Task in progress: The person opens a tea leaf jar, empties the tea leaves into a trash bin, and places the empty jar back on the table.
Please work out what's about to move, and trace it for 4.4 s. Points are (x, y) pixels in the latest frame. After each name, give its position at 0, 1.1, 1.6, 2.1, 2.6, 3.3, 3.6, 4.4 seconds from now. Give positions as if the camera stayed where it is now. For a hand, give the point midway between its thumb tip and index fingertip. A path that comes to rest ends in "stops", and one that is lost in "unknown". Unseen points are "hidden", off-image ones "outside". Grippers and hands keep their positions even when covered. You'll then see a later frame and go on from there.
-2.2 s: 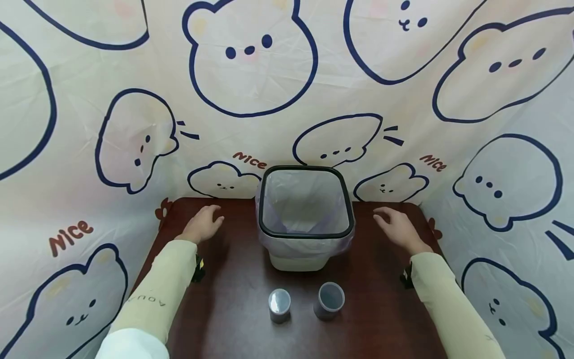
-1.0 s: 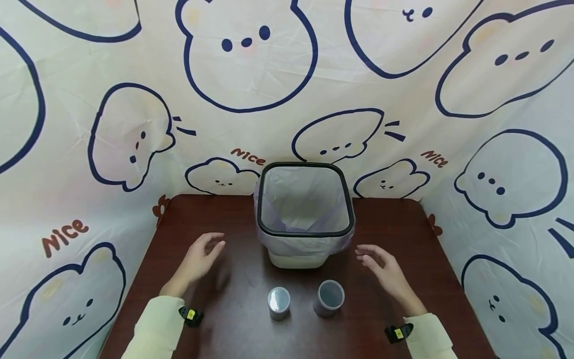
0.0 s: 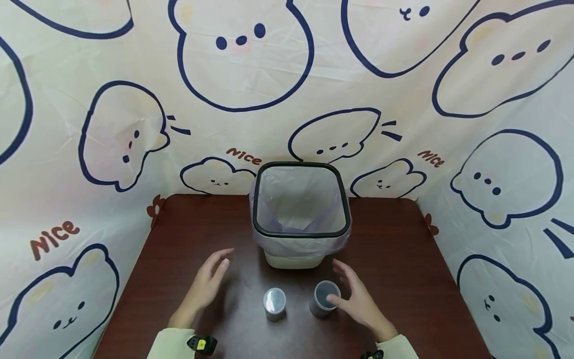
clear jar of tea leaves: (323, 302) (323, 302) (323, 302) (321, 300) (321, 287) (308, 280) (304, 280) (298, 281)
clear plastic jar lid: (327, 294) (328, 295) (328, 295) (331, 290) (336, 279) (330, 272) (324, 273) (317, 274)
left hand: (225, 255) (230, 264) (232, 265) (233, 267) (243, 266) (271, 270) (283, 275) (296, 282)
right hand: (324, 277) (314, 294) (313, 296) (316, 288) (321, 276) (314, 269) (307, 269) (301, 271)

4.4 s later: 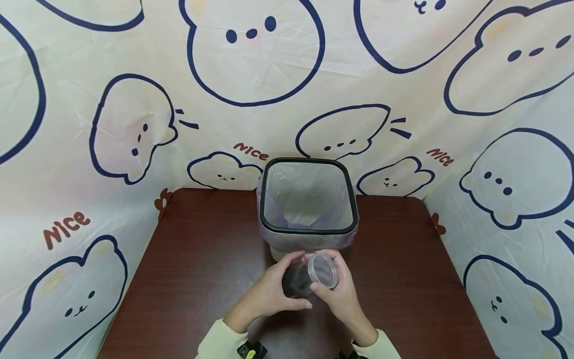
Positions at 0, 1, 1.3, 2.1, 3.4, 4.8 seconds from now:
right hand: (307, 267) (313, 261) (316, 257) (312, 259) stops

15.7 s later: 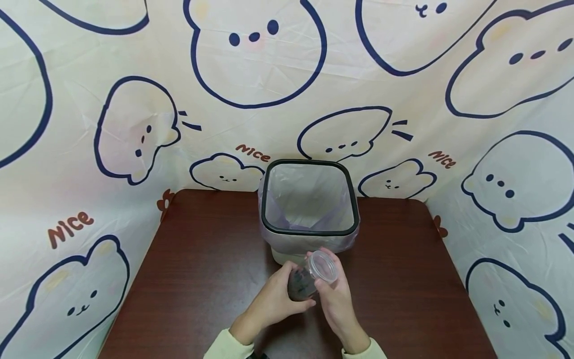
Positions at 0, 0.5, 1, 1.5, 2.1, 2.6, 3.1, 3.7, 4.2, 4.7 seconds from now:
clear jar of tea leaves: hidden (306, 279) (306, 279) (306, 279) (306, 279) (306, 278) (304, 278) (297, 276) stops
clear plastic jar lid: (325, 266) (325, 266) (324, 266) (326, 266) (329, 264) (338, 263) (353, 260) (367, 259) (382, 260) (393, 267)
right hand: (311, 262) (311, 263) (312, 264) (315, 262) (318, 261) (325, 257) (347, 255) (358, 253) (374, 258) (386, 267)

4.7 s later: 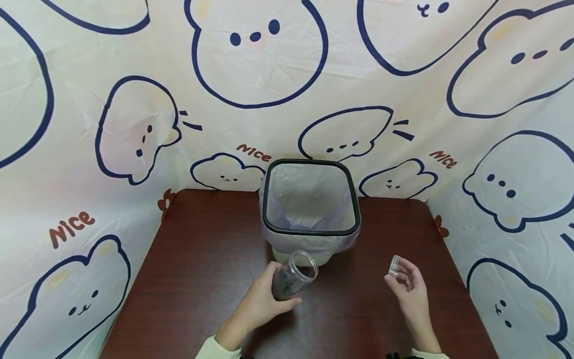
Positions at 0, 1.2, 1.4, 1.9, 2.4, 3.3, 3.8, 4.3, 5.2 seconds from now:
clear jar of tea leaves: (293, 276) (292, 276) (292, 275) (290, 276) (289, 276) (281, 271) (272, 271) (267, 269) (257, 266)
clear plastic jar lid: (395, 267) (395, 292) (395, 295) (394, 297) (394, 298) (392, 297) (392, 297) (392, 297) hidden
left hand: (289, 286) (287, 286) (287, 286) (286, 287) (284, 286) (278, 279) (271, 280) (263, 276) (252, 273)
right hand: (387, 267) (387, 290) (386, 293) (385, 296) (385, 297) (391, 267) (383, 256) (372, 246) (349, 232)

